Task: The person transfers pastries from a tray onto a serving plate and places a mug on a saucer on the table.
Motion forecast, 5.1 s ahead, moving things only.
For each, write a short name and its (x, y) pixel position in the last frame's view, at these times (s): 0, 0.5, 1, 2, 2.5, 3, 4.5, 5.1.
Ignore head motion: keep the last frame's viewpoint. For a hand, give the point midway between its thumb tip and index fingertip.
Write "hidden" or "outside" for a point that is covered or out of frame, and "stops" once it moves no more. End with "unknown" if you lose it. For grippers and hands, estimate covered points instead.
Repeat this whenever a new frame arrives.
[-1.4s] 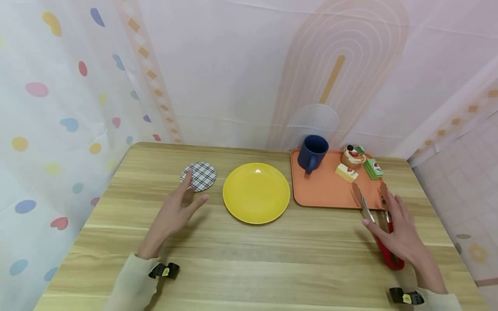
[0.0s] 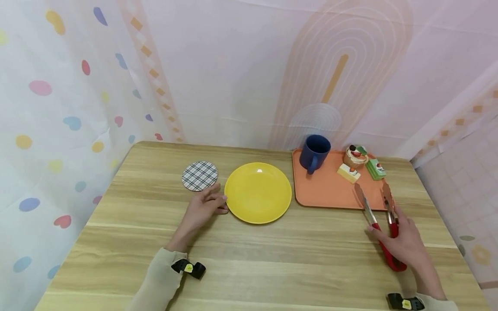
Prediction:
red-handled metal tongs: (384, 223) (384, 223) (384, 223) (390, 219) (390, 211) (392, 204) (389, 196) (389, 195)
right hand: (370, 213) (369, 215) (370, 216) (375, 212) (377, 205) (379, 200) (375, 194) (373, 194)

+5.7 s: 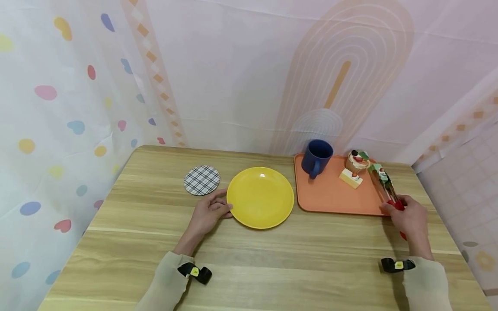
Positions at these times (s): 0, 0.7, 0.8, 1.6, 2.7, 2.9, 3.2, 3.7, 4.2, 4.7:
red-handled metal tongs: (392, 200) (396, 200) (397, 200) (398, 196) (379, 191) (376, 191) (371, 191) (363, 192) (357, 193) (349, 194)
green rectangular cake slice: (380, 174) (382, 172) (383, 172) (382, 163) (357, 158) (354, 158) (349, 158) (340, 159) (332, 160) (322, 161)
right hand: (376, 200) (381, 200) (382, 200) (380, 195) (360, 190) (357, 190) (352, 190) (346, 191) (339, 191) (331, 193)

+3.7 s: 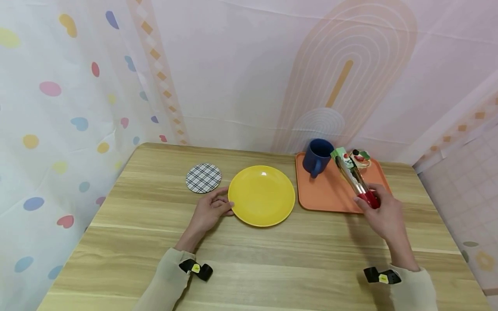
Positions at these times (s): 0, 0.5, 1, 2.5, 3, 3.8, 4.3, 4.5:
red-handled metal tongs: (364, 192) (357, 192) (349, 193) (333, 196) (325, 197) (312, 200) (303, 203) (299, 203)
green rectangular cake slice: (342, 158) (333, 159) (324, 160) (306, 166) (299, 167) (285, 172) (273, 175) (270, 177)
right hand: (346, 190) (340, 190) (332, 192) (315, 195) (308, 197) (295, 199) (286, 202) (282, 204)

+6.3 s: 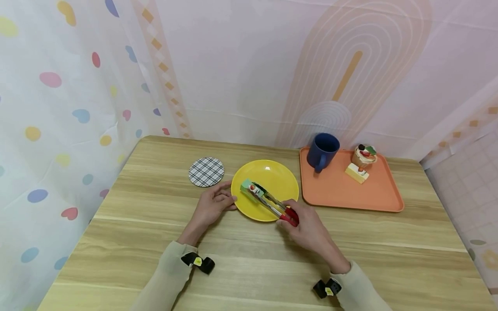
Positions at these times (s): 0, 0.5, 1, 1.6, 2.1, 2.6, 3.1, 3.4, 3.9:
red-handled metal tongs: (283, 211) (283, 212) (285, 211) (289, 206) (296, 200) (306, 195) (316, 190) (324, 187) (344, 181)
right hand: (266, 213) (266, 214) (267, 211) (272, 206) (278, 199) (289, 193) (298, 189) (303, 187) (323, 181)

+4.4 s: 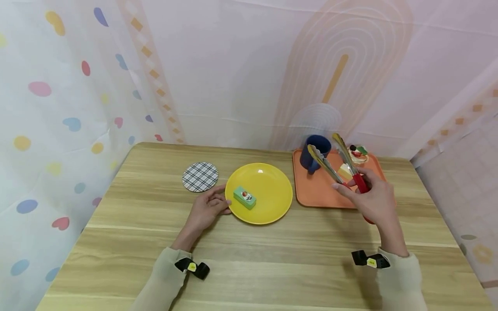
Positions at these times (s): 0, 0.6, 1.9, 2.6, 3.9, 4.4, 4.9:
red-handled metal tongs: (350, 181) (361, 181) (373, 190) (377, 194) stops
right hand: (330, 179) (342, 178) (354, 186) (360, 190) (362, 196) stops

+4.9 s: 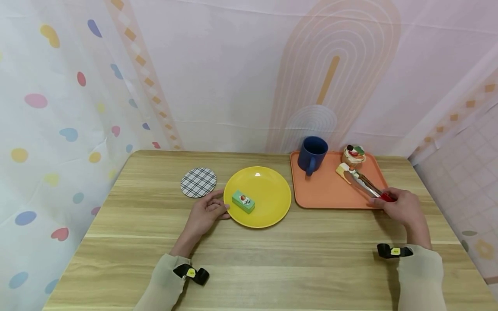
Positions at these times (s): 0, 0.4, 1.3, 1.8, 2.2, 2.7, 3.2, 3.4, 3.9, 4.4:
red-handled metal tongs: (379, 194) (379, 193) (380, 188) (378, 186) (374, 185) (367, 184) (359, 183) (354, 184) (344, 184) (334, 187)
yellow and white cake slice: (347, 173) (346, 171) (346, 164) (342, 161) (338, 159) (327, 159) (319, 159) (314, 160) (305, 160) (295, 164)
right hand: (361, 198) (361, 196) (361, 191) (359, 189) (355, 187) (348, 186) (339, 187) (335, 188) (326, 188) (315, 190)

